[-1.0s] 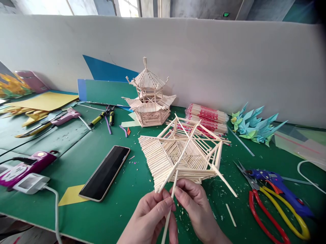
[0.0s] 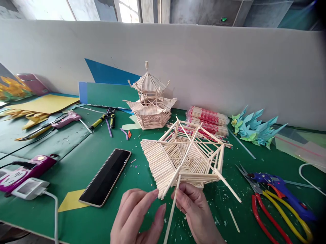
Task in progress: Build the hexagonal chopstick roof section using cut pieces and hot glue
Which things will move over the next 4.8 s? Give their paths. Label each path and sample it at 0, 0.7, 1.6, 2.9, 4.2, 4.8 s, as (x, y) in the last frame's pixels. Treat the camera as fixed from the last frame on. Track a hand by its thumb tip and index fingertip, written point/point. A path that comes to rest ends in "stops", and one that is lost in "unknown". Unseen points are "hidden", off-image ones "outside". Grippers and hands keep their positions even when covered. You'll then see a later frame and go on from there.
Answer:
left hand: (157, 205)/(160, 193) (156, 199)/(162, 191) stops

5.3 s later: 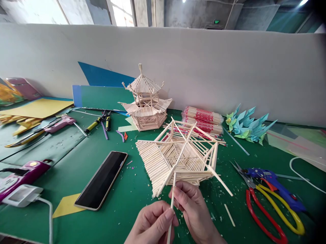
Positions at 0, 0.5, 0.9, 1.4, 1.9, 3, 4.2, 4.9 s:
wooden chopstick: (172, 208) (171, 210) (167, 216) (167, 216) (170, 215) (169, 214) (169, 210) (167, 208)
right hand: (175, 188)/(172, 202) (181, 192)/(177, 206) (192, 202)/(187, 213) (184, 196)/(181, 205) (178, 189)/(176, 206) (174, 185)/(174, 202) (174, 185)/(172, 198) (173, 184)/(171, 198)

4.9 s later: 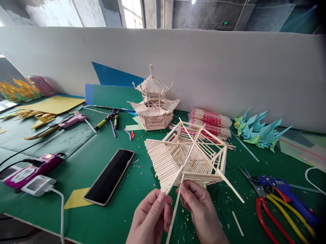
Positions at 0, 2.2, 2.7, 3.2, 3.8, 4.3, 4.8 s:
wooden chopstick: (175, 209) (175, 211) (138, 179) (149, 170) (151, 168) stops
right hand: (182, 185)/(179, 199) (182, 193)/(177, 203) (190, 199)/(186, 205) unknown

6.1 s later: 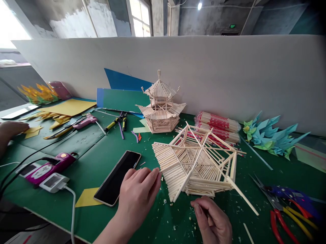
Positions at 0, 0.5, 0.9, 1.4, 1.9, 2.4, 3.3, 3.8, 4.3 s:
wooden chopstick: (161, 171) (155, 172) (186, 221) (190, 227) (182, 225) (181, 222) (185, 218) (183, 218) (181, 221)
right hand: (196, 205)/(192, 208) (196, 205)/(191, 209) (201, 209)/(193, 213) (193, 199)/(192, 214) (191, 195)/(191, 213) stops

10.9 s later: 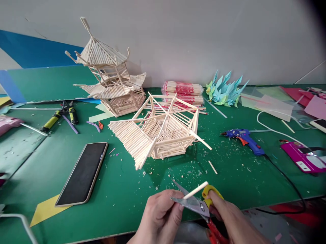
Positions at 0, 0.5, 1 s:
left hand: (180, 202)/(189, 207) (181, 203)/(187, 208) (181, 205)/(185, 216)

